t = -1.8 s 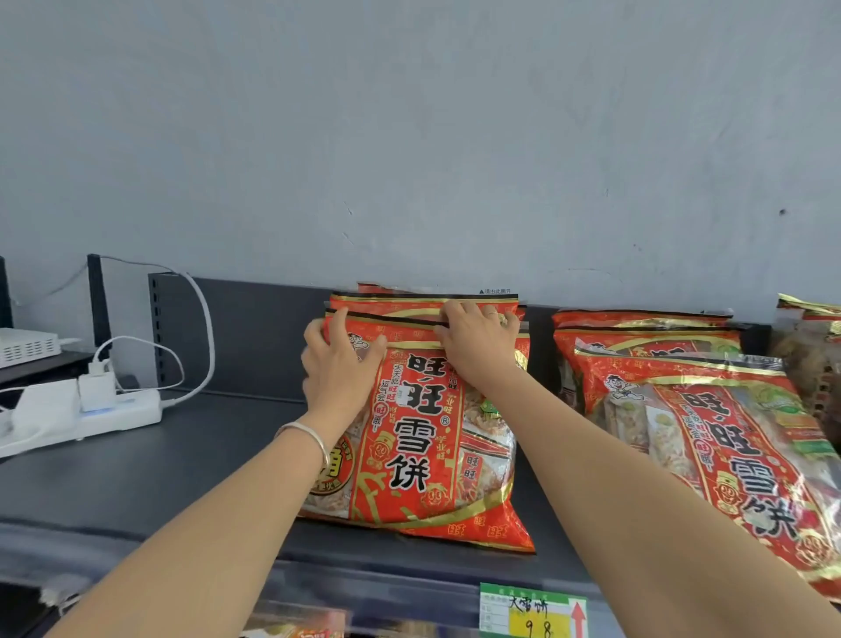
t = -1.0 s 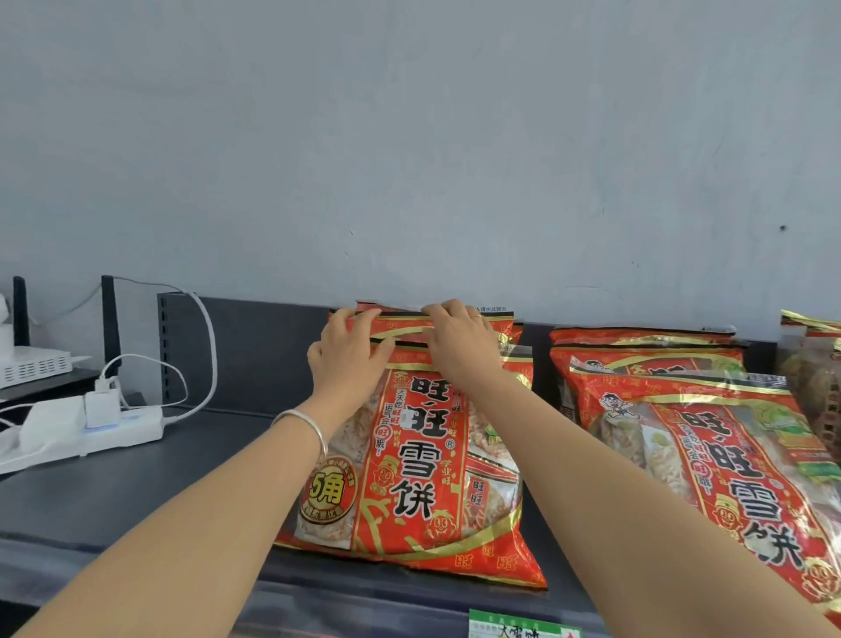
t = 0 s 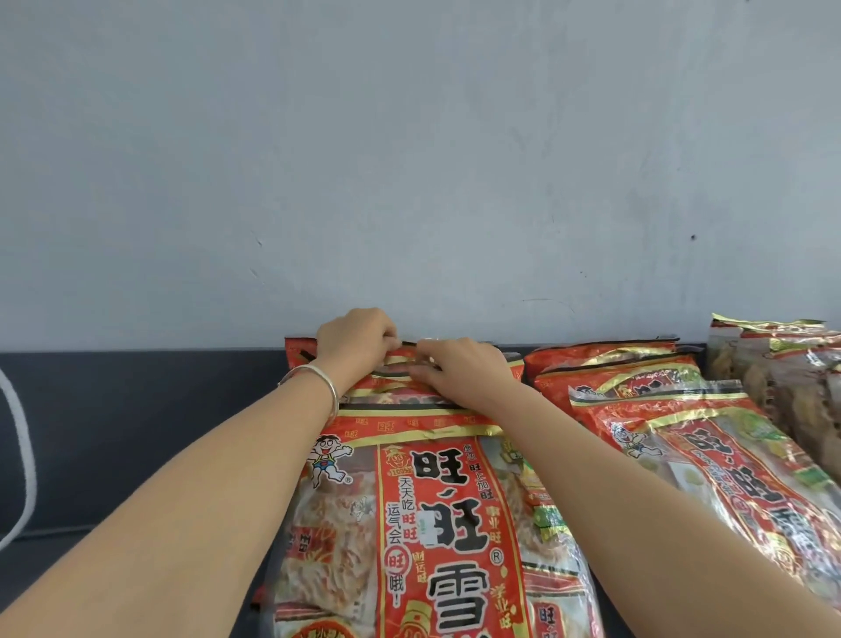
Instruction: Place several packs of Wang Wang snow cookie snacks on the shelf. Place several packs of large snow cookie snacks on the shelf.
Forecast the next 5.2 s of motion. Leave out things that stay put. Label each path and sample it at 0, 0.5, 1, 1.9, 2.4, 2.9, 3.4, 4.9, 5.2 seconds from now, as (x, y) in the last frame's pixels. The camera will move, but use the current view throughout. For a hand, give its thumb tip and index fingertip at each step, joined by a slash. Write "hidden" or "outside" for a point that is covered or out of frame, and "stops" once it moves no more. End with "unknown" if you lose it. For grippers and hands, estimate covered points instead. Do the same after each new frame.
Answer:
red Wang Wang snow cookie pack: (434, 553) (434, 553) (434, 553) (417, 535) (415, 521) (395, 491) stops
red Wang Wang snow cookie pack: (401, 353) (416, 340) (403, 339) stops
left hand: (395, 333)/(387, 347) (410, 313)/(394, 342) (411, 322)/(411, 306) (446, 559)/(370, 469) (479, 606)/(395, 507) (543, 621)/(528, 532) outside outside outside
right hand: (407, 363)/(421, 368) (422, 351)/(436, 363) (427, 345)/(432, 336) (476, 603)/(490, 478) (486, 577)/(504, 484) (546, 588)/(533, 505) outside outside outside

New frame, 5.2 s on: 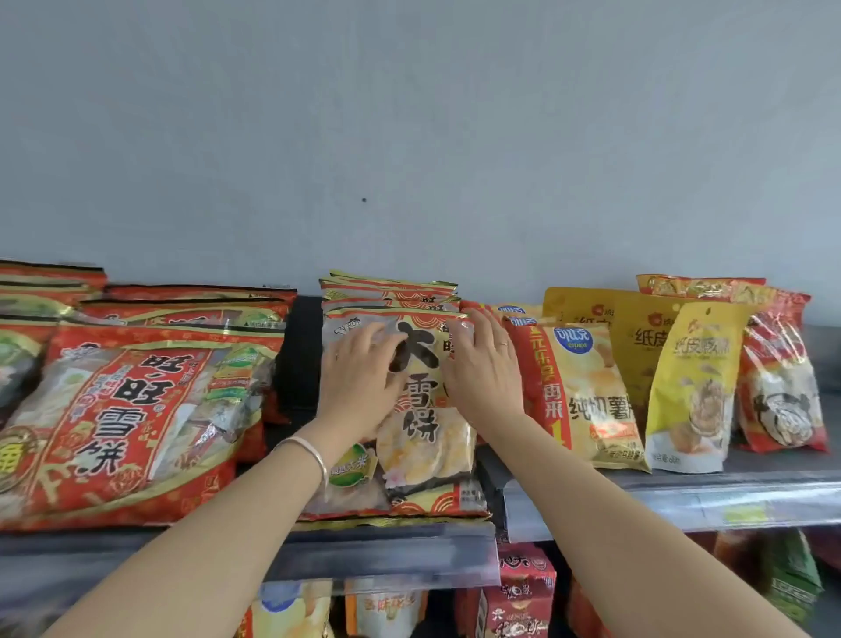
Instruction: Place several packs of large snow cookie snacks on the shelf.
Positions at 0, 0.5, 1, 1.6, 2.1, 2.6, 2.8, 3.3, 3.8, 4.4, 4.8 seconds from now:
clear large snow cookie pack: (394, 414) (410, 419) (410, 419) (410, 419) (410, 419) (392, 421) (389, 420) (370, 417) (367, 410) stops
clear large snow cookie pack: (392, 280) (392, 280) (365, 279) (360, 281) (352, 279) (380, 279) stops
yellow and red potato chip bag: (578, 392) (578, 392) (578, 392) (578, 392) (578, 392) (578, 392) (578, 392) (578, 392) (578, 392) (546, 393) (534, 394)
left hand: (403, 368)/(401, 333) (320, 288)/(318, 272) (352, 281)/(349, 286) (330, 265)/(325, 271) (318, 262)/(316, 255) (374, 372)/(317, 336) (372, 375)/(326, 346) (335, 364)/(297, 337) (441, 372)/(438, 339) (569, 444)/(512, 382) (539, 428)/(496, 371)
right hand: (447, 350)/(450, 317) (400, 281)/(392, 271) (383, 288)/(389, 280) (372, 280)/(378, 274) (363, 279)/(369, 281) (390, 346)/(422, 314) (387, 356)/(432, 327) (374, 357)/(418, 327) (456, 367)/(453, 342) (564, 399)/(601, 377) (554, 390)/(588, 363)

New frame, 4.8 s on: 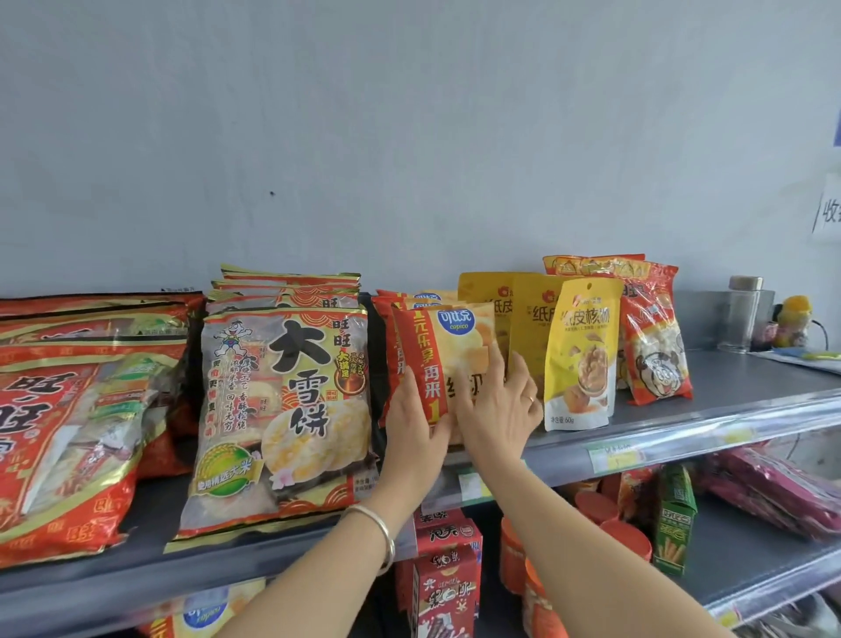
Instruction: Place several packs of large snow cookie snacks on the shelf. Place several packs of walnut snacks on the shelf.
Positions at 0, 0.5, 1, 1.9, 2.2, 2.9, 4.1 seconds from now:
yellow and red potato chip bag: (447, 375) (460, 379) (460, 379) (460, 379) (460, 379) (460, 387) (432, 380)
yellow and red potato chip bag: (418, 295) (418, 295) (412, 297) (398, 298) (414, 297) stops
left hand: (448, 406)/(407, 357) (397, 277)/(401, 261) (385, 294)/(385, 296) (395, 327)/(388, 302) (395, 317)/(389, 285) (434, 313)/(428, 299) (574, 356)/(519, 344)
right hand: (461, 369)/(491, 342) (431, 272)/(416, 266) (408, 294)/(407, 294) (384, 301)/(383, 291) (388, 281)/(389, 268) (449, 297)/(428, 286) (609, 339)/(610, 329)

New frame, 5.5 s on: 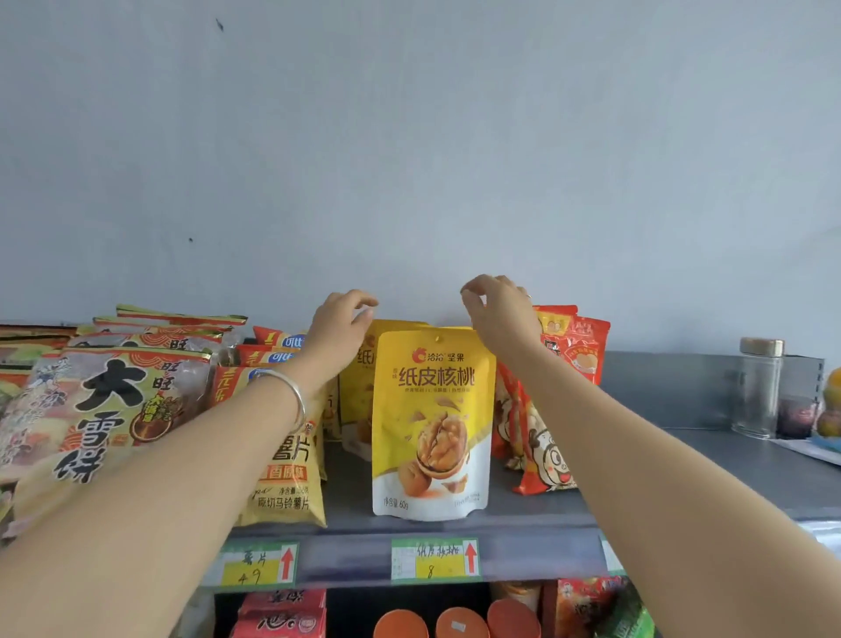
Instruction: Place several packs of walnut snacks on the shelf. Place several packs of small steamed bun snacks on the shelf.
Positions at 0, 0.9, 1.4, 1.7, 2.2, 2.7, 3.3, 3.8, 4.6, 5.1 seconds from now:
yellow walnut pouch: (360, 388) (379, 373) (425, 330) (420, 331) (410, 324) stops
left hand: (369, 306)/(377, 302) (393, 326)/(392, 328) (420, 322)/(416, 321) (423, 318)/(414, 325) (440, 274)/(437, 285) (574, 312)/(559, 281) (555, 392)/(504, 359) (483, 375)/(521, 392) (508, 372)/(511, 379) (569, 426)/(526, 390)
right hand: (472, 289)/(462, 290) (411, 337)/(406, 332) (441, 336)/(435, 329) (432, 335)/(424, 328) (446, 289)/(448, 293) (575, 311)/(568, 292) (581, 383)/(598, 375) (580, 380)/(560, 382) (589, 380)/(581, 379) (584, 405)/(581, 390)

